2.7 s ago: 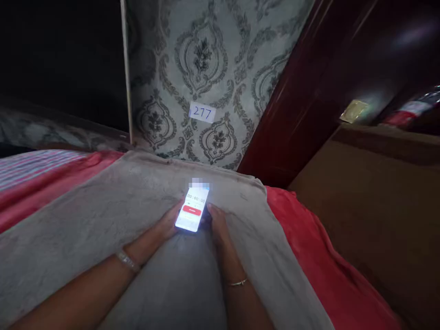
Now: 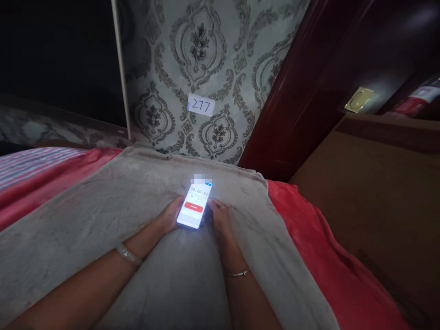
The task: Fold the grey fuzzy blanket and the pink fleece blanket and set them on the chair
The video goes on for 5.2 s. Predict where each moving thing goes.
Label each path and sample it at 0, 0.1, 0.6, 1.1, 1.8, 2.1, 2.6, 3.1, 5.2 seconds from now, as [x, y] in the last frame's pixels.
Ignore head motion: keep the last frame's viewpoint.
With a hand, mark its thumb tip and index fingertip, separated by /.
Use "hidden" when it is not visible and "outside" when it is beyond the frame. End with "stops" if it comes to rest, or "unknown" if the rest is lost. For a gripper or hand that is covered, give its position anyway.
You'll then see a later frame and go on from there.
smartphone: [194, 203] [195, 202] [195, 203] [194, 203] [192, 201] [191, 201] [156, 194] [96, 204] outside
left hand: [190, 198]/[201, 200] [191, 199]/[200, 200] [190, 199]/[200, 199] [192, 199]/[200, 201] [188, 198]/[200, 197] [188, 197]/[199, 197] [154, 186]/[170, 187] [105, 189]/[131, 190] outside
right hand: [207, 199]/[204, 206] [207, 199]/[203, 204] [207, 199]/[203, 204] [207, 200]/[204, 206] [207, 209]/[207, 197] [204, 208]/[204, 198] [203, 208]/[204, 199] [203, 211]/[205, 201] [203, 214]/[209, 206]

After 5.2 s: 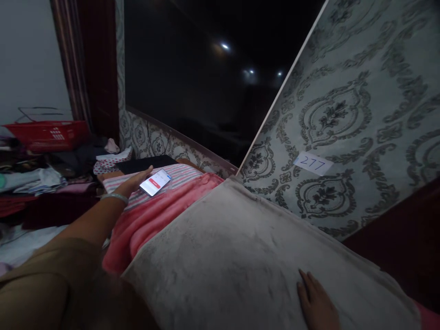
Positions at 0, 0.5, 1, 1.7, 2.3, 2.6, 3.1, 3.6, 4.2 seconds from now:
smartphone: [155, 182] [158, 179] [157, 180] [168, 183] [168, 183] [168, 183] [168, 183] hidden hidden
right hand: [299, 285]/[299, 273] [299, 285]/[300, 274] [299, 285]/[300, 273] [299, 283]/[299, 272] [302, 280]/[301, 267] [302, 279]/[302, 264] outside outside outside

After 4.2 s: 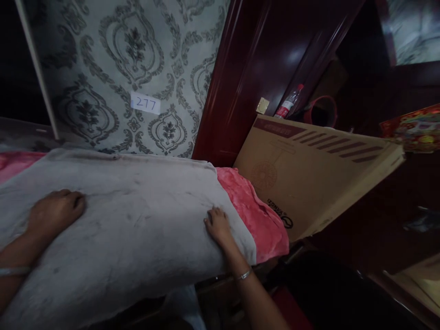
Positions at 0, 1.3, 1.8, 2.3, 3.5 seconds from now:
left hand: [83, 198]/[80, 202] [185, 195]/[184, 187] [185, 196]/[184, 188] [185, 195]/[184, 187] [188, 196]/[190, 188]
right hand: [205, 218]/[206, 209] [214, 174]/[215, 175] [219, 178]/[217, 179] [223, 187]/[222, 190] [242, 218]/[241, 220]

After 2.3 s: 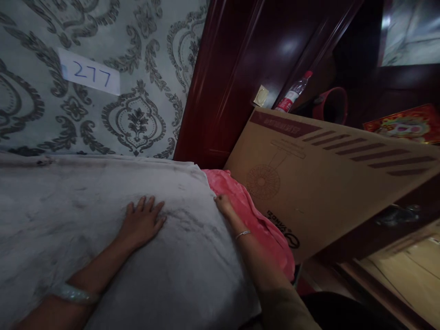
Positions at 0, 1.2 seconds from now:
left hand: [162, 217]/[161, 203] [166, 220]/[170, 206]
right hand: [215, 198]/[213, 201] [241, 243]/[239, 245]

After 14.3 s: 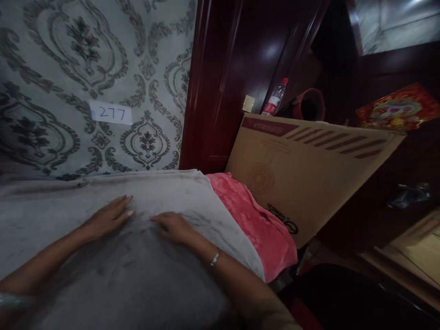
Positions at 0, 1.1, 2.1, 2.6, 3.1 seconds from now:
grey fuzzy blanket: [117, 247] [127, 225] [129, 226] [137, 215] [132, 225]
left hand: [132, 208]/[129, 200] [177, 207]/[175, 197] [180, 208]/[177, 198] [176, 210]/[177, 205] [178, 206]/[175, 196]
right hand: [153, 228]/[151, 218] [201, 175]/[203, 175] [202, 173]/[204, 176] [169, 206]/[162, 199] [197, 176]/[199, 177]

